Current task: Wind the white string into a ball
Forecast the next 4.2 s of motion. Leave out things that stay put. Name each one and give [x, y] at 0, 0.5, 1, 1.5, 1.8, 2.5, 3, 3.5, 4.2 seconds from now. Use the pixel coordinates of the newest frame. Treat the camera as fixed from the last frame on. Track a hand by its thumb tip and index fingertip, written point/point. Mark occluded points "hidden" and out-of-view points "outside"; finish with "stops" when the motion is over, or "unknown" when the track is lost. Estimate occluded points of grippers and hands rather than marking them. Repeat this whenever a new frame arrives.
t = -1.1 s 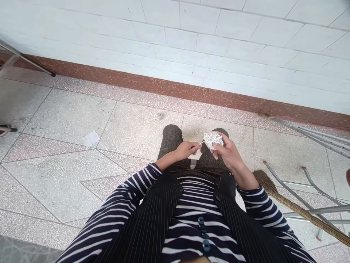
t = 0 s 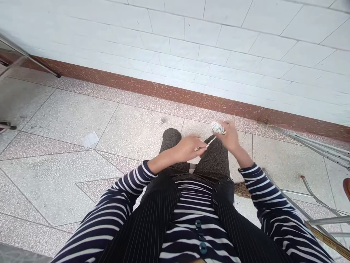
ball of white string: [218, 129] [216, 135] [208, 143] [237, 122] [211, 144] [207, 151] [222, 128] [235, 124] [233, 116]
left hand: [208, 148]/[201, 154] [204, 142]/[201, 149] [205, 140]/[202, 146] [206, 151]/[202, 157] [208, 138]/[205, 143] [206, 143]/[205, 147] [206, 147]/[202, 155] [201, 148]/[197, 156] [218, 134]/[217, 141]
right hand: [215, 132]/[217, 121] [214, 141]/[216, 132] [207, 147]/[208, 137] [230, 127]/[239, 120] [212, 149]/[213, 136] [210, 156]/[207, 144] [220, 136]/[225, 124] [230, 128]/[238, 125] [229, 123]/[237, 114]

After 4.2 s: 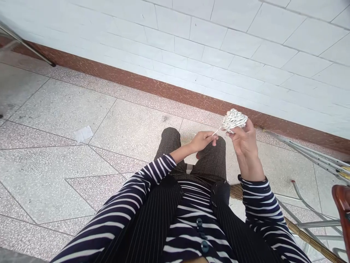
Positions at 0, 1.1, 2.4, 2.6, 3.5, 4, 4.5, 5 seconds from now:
ball of white string: [235, 120] [244, 111] [228, 124] [213, 141] [208, 147] [226, 133] [259, 124] [228, 129]
left hand: [218, 136]/[216, 143] [221, 138]/[221, 145] [205, 152]/[201, 157] [209, 142]/[204, 148] [206, 140]/[203, 144] [210, 147]/[206, 153] [200, 138]/[198, 144] [220, 133]/[222, 130]
right hand: [230, 126]/[238, 118] [237, 119]/[252, 111] [222, 132]/[229, 122] [208, 145]/[211, 135] [209, 154]/[208, 143] [223, 140]/[228, 132] [255, 132]/[254, 122] [225, 137]/[230, 123]

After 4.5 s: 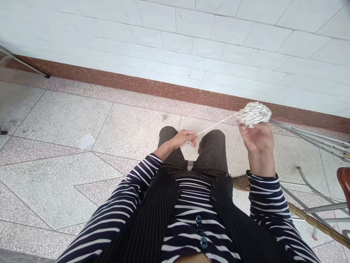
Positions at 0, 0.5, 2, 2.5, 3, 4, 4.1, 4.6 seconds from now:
ball of white string: [254, 114] [224, 122] [217, 134] [213, 126] [204, 142] [223, 125] [216, 131] [214, 137]
left hand: [197, 135]/[196, 140] [216, 127]/[218, 124] [204, 143]/[200, 149] [203, 149]/[198, 155] [203, 134]/[201, 138] [203, 151]/[199, 157] [201, 148]/[199, 153] [200, 136]/[201, 142]
right hand: [250, 122]/[249, 112] [221, 131]/[224, 116] [212, 141]/[219, 127] [208, 131]/[215, 121] [202, 150]/[205, 136] [214, 132]/[224, 125] [211, 138]/[217, 129] [213, 144]/[215, 131]

